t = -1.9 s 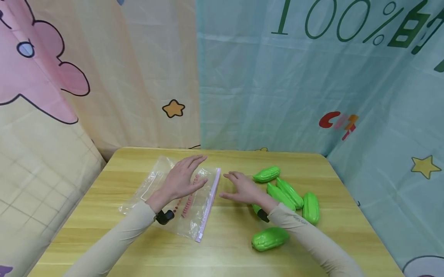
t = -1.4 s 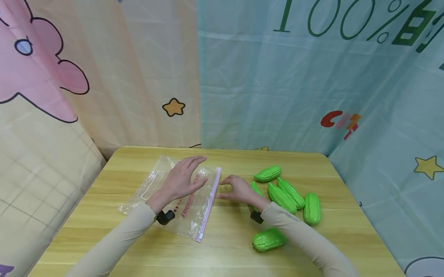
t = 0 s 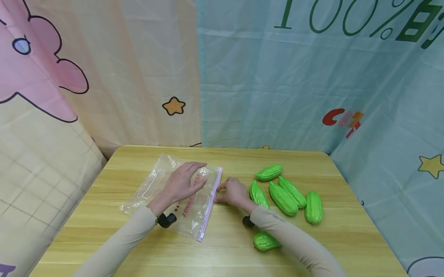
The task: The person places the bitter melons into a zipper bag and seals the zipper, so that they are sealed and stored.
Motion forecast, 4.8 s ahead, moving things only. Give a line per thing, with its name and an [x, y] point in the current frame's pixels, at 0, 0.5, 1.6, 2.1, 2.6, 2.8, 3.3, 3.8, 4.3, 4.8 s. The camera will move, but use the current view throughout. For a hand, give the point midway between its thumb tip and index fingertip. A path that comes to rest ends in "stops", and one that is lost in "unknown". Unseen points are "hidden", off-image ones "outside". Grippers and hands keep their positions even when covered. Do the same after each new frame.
left hand: [205, 172] [205, 173] [209, 193] [204, 195] stops

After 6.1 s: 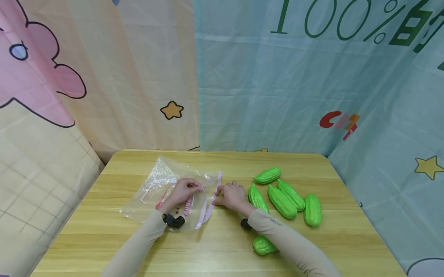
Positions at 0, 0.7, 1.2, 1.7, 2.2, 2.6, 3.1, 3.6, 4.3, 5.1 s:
left hand: [200, 190] [198, 184] [196, 179] [194, 175] [191, 172] [192, 173] [192, 174] [194, 175] stops

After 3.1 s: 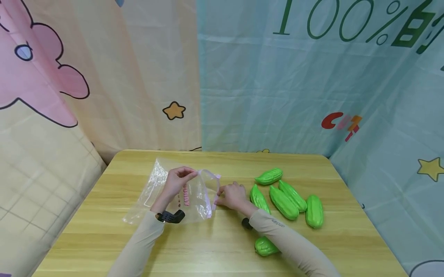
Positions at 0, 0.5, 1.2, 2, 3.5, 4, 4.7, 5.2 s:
right hand: [214, 200] [217, 199] [215, 198] [219, 197] [253, 194] [256, 197] [258, 203] [257, 204]

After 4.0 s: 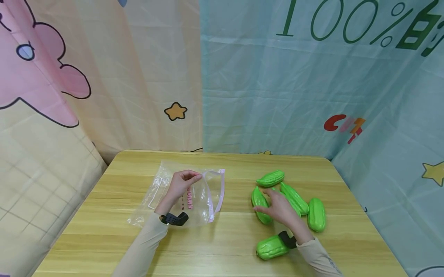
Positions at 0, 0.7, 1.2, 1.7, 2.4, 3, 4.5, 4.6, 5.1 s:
green bitter melon: [262, 205] [261, 206] [261, 206] [260, 205] [259, 204] [258, 204] [257, 189] [257, 188] [251, 187]
right hand: [258, 200] [259, 205] [259, 206] [258, 207] [257, 208] [257, 207] [256, 190] [255, 190] [252, 190]

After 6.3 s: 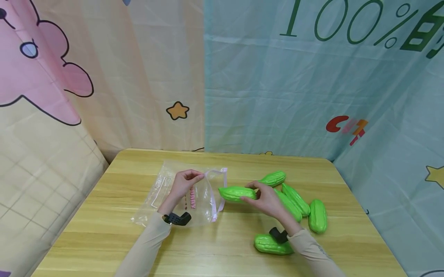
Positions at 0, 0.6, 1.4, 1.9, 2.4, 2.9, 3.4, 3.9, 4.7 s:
green bitter melon: [238, 195] [231, 200] [226, 202] [222, 204] [221, 205] [220, 205] [218, 204] stops
right hand: [241, 194] [234, 199] [233, 200] [231, 205] stops

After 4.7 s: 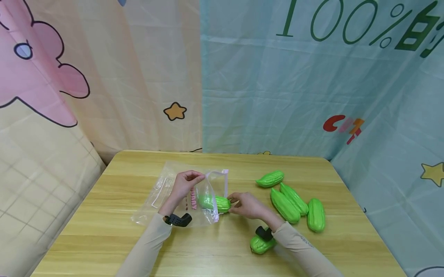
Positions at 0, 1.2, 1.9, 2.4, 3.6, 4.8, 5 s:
right hand: [227, 207] [232, 203] [241, 205] [249, 216] [264, 232] unknown

